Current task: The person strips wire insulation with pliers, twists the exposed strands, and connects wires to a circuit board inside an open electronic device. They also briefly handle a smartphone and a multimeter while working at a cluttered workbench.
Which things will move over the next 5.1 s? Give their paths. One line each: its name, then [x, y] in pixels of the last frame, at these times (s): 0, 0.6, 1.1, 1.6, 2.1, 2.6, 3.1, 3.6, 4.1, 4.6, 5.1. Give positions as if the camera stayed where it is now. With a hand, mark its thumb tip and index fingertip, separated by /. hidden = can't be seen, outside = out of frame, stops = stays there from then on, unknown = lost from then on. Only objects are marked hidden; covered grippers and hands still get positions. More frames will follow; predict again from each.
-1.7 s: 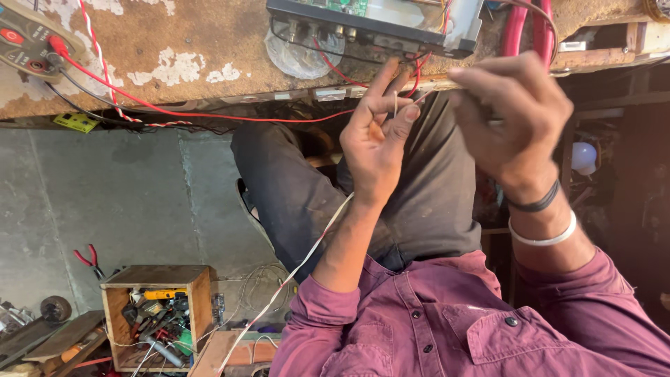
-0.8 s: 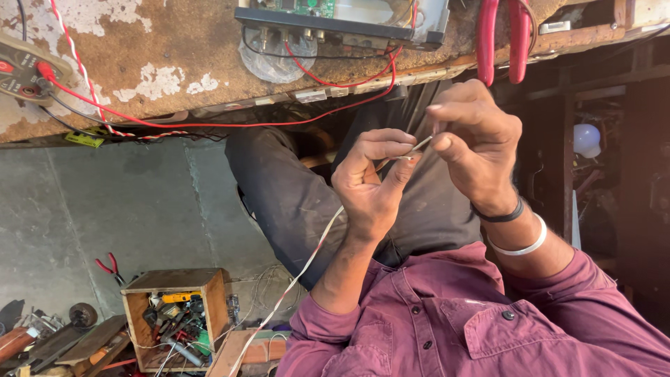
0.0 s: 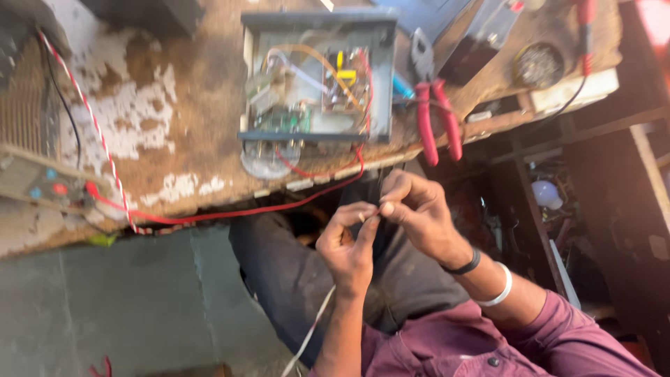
open metal electronic device: [317, 78] [317, 78] [317, 78] [317, 78] [325, 137] [342, 141] [345, 128] [350, 127] [340, 126] stops
white and red twisted wire: [314, 327] [322, 301] [317, 308] [314, 322] [285, 358] [271, 343] [273, 336] [273, 342] [266, 342] [262, 359] [254, 363]
left hand: [375, 216]/[368, 215] [361, 212]/[353, 210] [364, 212]/[358, 210] [354, 214]/[350, 209] [334, 202]/[331, 199] [335, 179]/[332, 177] [334, 179]/[331, 177] [338, 174]/[336, 173] [325, 176]/[328, 167] [323, 171]/[318, 165] [330, 171]/[323, 168]
right hand: [384, 208]/[386, 205] [386, 198]/[371, 203] [375, 201]/[373, 203] [370, 203]/[368, 204] [371, 166]/[386, 135] [353, 159]/[370, 138] [359, 157]/[369, 143] [361, 156]/[372, 145] [350, 159]/[361, 135] [333, 152]/[352, 144] [334, 154]/[353, 147]

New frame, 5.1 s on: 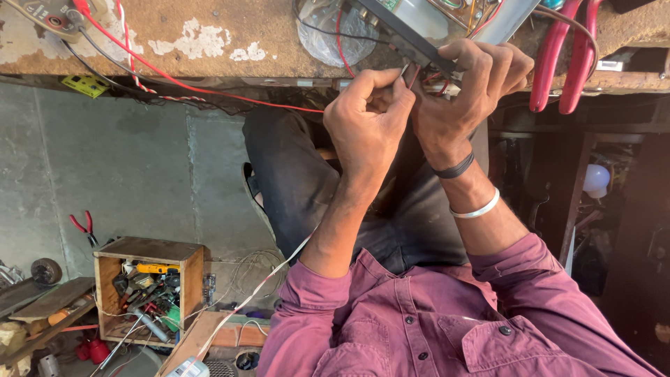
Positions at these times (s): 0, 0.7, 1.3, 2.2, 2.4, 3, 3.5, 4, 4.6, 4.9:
open metal electronic device: [440, 21] [436, 12] [437, 0] outside outside outside stops
white and red twisted wire: [270, 274] [278, 260] [281, 243] [659, 215] stops
thin brown two-core power wire: [593, 44] [593, 44] [593, 44] [593, 44] [593, 44] [507, 113] [482, 160] [507, 73] [528, 94] [527, 84]
left hand: [406, 80]/[398, 73] [410, 77]/[401, 68] [402, 75]/[391, 52] [336, 113]/[317, 100] [305, 87]/[286, 82] [508, 200]/[510, 176] [502, 143]/[482, 141] [525, 208]/[525, 193] [516, 185]/[499, 189] [513, 174]/[518, 161]
right hand: [412, 59]/[446, 56] [415, 60]/[446, 55] [447, 90]/[480, 58] [447, 141]/[456, 114] [583, 109]/[600, 95] [478, 150]/[485, 145] [479, 250]/[473, 248] [476, 206]/[474, 202] [562, 191]/[559, 158] [542, 168]/[516, 173]

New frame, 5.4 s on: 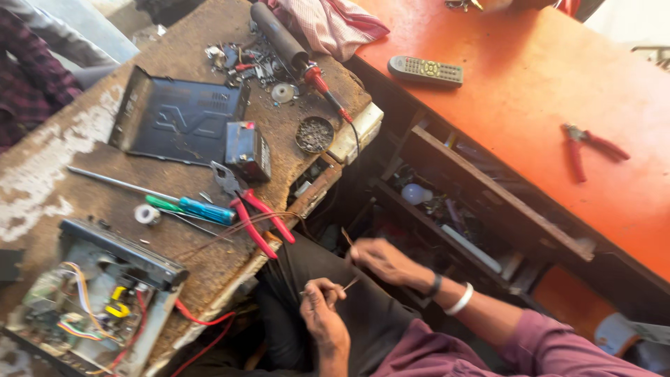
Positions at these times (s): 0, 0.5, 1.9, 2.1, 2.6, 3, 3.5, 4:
open metal electronic device: [94, 302] [94, 302] [94, 302] [94, 302] [94, 302] [94, 302] [94, 302] [110, 274]
thin brown two-core power wire: [295, 217] [309, 217] [296, 218] [279, 215] [280, 210] [283, 205] [288, 198] [275, 195]
left hand: [305, 286]/[329, 283] [308, 285]/[304, 253] [329, 309]/[314, 294] [323, 299]/[321, 293] [322, 296]/[324, 292] [314, 286]/[318, 280] [279, 295]/[287, 272] [54, 269]/[8, 269]
right hand: [353, 242]/[348, 258] [333, 276]/[323, 269] [338, 311]/[338, 315] [339, 307]/[338, 309] [342, 303]/[340, 300] [336, 286]/[329, 279] [370, 205]/[362, 198] [335, 279]/[329, 272]

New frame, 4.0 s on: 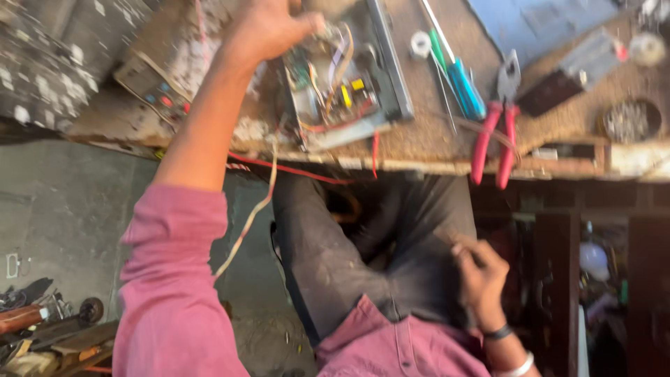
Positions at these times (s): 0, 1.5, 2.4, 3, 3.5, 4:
thin brown two-core power wire: [508, 141] [529, 166] [483, 188] [475, 184] [478, 184] [481, 187]
left hand: [331, 31]/[306, 2] [278, 41]/[258, 25] [356, 231]/[356, 218] [361, 239]/[362, 226] [365, 238]/[366, 226] [364, 241]/[365, 230]
right hand: [460, 246]/[461, 236] [441, 236]/[444, 227] [609, 242]/[616, 236] [586, 208]/[628, 190] [602, 210]/[622, 198] [608, 208]/[638, 202]

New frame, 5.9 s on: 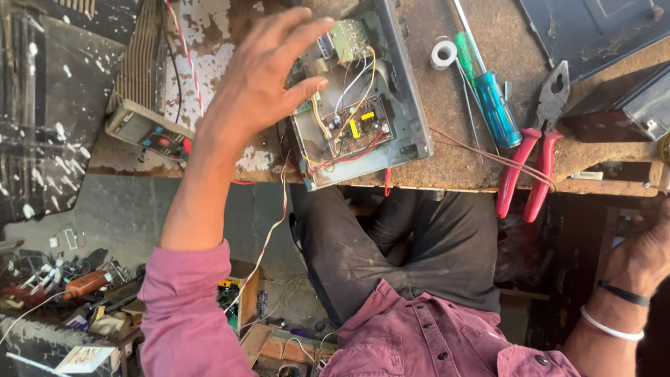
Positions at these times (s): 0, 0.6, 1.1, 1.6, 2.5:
left hand: [324, 84]/[326, 20] [336, 77]/[344, 28] [337, 78]/[338, 49] [341, 76]/[341, 50] [352, 68]/[358, 16]
right hand: outside/[658, 197] outside/[661, 195] outside/[669, 187] outside/[664, 191] outside

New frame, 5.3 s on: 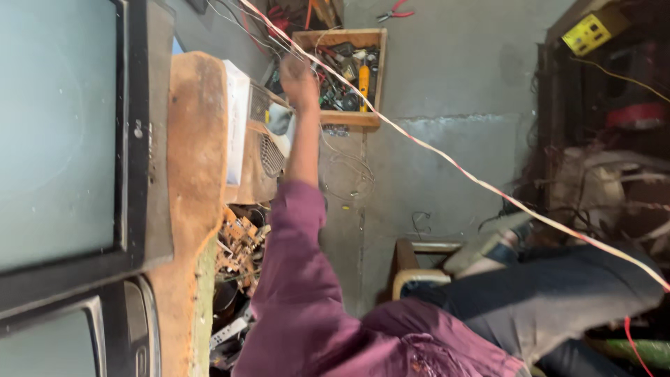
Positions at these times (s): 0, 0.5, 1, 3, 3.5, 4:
cable with yellow and white RCA plugs: [246, 26] [287, 99] [314, 147] outside outside outside

